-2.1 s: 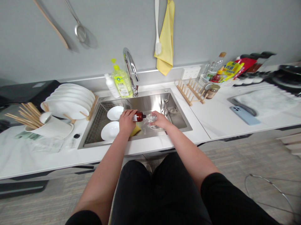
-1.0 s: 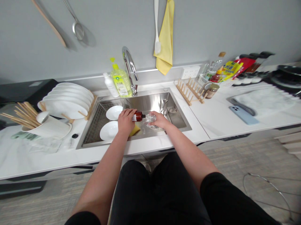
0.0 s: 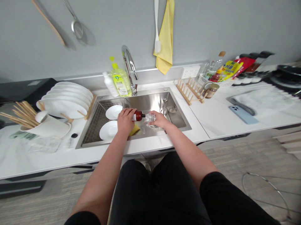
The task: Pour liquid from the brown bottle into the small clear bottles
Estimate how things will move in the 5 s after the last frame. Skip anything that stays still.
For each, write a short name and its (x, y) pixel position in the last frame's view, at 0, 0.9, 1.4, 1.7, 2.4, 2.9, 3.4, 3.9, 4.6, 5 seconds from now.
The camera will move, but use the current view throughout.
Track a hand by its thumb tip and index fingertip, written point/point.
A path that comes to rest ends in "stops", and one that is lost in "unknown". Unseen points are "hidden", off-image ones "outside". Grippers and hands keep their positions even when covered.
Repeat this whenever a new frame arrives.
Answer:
brown bottle: (137, 116) (137, 116) (137, 116) (137, 116) (137, 116) (136, 115) (127, 114) (117, 140) (117, 145) (116, 148)
small clear square bottle: (150, 117) (150, 118) (150, 118) (150, 117) (150, 117) (150, 116) (148, 115) (151, 115) (158, 127) (162, 141)
left hand: (132, 119)/(136, 109) (131, 119)/(136, 109) (131, 119)/(136, 109) (131, 119)/(137, 109) (132, 119)/(137, 109) (134, 119)/(134, 110) (134, 119)/(125, 110) (127, 145)/(117, 134) (126, 151)/(115, 137) (113, 156)/(100, 141)
right hand: (148, 125)/(149, 115) (148, 125)/(148, 115) (148, 125)/(149, 115) (148, 125)/(148, 115) (148, 125)/(149, 114) (148, 123)/(148, 112) (147, 122)/(149, 111) (150, 122)/(153, 109) (157, 134)/(160, 120) (161, 150)/(164, 131)

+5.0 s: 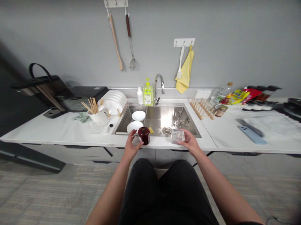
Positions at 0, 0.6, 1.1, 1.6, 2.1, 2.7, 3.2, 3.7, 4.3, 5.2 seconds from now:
small clear square bottle: (178, 136) (178, 150) (174, 155) (167, 167) (169, 174) (170, 175) (171, 171) (170, 173) (171, 171) (172, 175)
white pump cap with tube: (107, 130) (105, 132) (101, 134) (153, 160) (161, 166) (170, 173) (171, 170) stops
left hand: (141, 141)/(133, 129) (109, 132)/(104, 129) (103, 137)/(98, 134) (159, 168)/(159, 164) (180, 185)/(173, 180) (175, 190)/(195, 193) (185, 196)/(213, 185) (181, 190)/(183, 163) (183, 188)/(178, 157) (183, 186)/(177, 156)
right hand: (177, 142)/(180, 131) (178, 157)/(179, 143) (175, 166)/(177, 148) (171, 185)/(173, 161) (169, 196)/(171, 169) (174, 197)/(176, 169) (177, 199)/(179, 168) (177, 200)/(179, 169) (179, 197)/(180, 167) (179, 200)/(180, 168)

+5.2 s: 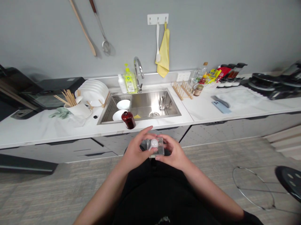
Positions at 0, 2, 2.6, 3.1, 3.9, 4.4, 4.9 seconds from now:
small clear square bottle: (156, 148) (194, 107) stops
white pump cap with tube: (155, 144) (198, 105) stops
small clear square bottle: (79, 122) (79, 122) (80, 127) (146, 146) (150, 150) (153, 152) (152, 151)
white pump cap with tube: hidden hidden (75, 123) (142, 141) (144, 145) (149, 146) (147, 145)
left hand: (157, 148)/(152, 127) (79, 122)/(66, 123) (89, 126)/(73, 128) (145, 154)/(142, 138) (153, 151)/(144, 139) (148, 151)/(148, 134) (150, 151)/(149, 136)
right hand: (155, 159)/(157, 137) (198, 111)/(206, 109) (162, 132)/(161, 131) (146, 156)/(147, 134) (148, 161)/(148, 142) (150, 163)/(151, 142) (151, 164)/(150, 142)

